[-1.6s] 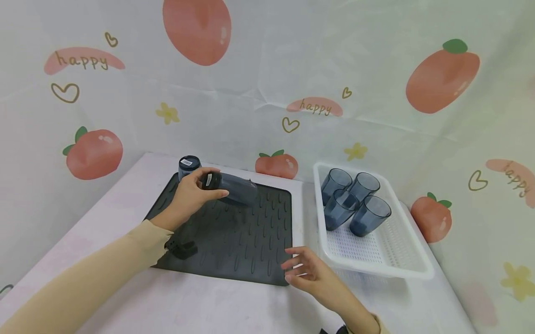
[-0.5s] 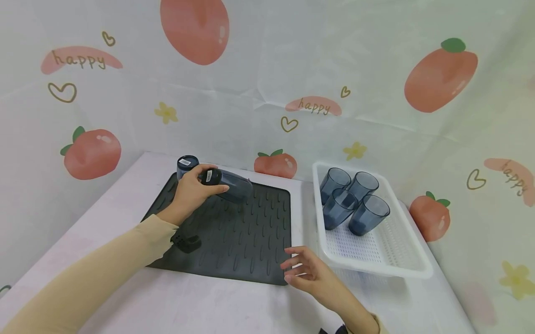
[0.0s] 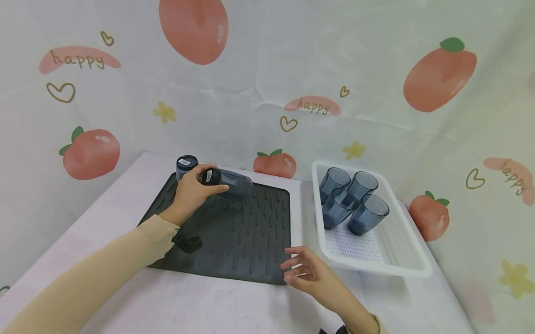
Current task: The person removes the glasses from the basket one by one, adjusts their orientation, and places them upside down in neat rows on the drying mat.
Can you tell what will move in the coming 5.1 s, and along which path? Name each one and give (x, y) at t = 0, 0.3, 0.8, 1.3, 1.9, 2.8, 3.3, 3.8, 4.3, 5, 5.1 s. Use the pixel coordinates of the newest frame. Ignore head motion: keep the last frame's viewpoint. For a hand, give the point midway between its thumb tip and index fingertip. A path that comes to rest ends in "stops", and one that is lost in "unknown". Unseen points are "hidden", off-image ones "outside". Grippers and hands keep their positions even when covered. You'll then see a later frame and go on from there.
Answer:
left hand: (218, 176) (218, 175) (218, 173) (218, 173) (220, 173) (226, 172) (225, 171) (227, 172) (229, 172) stops

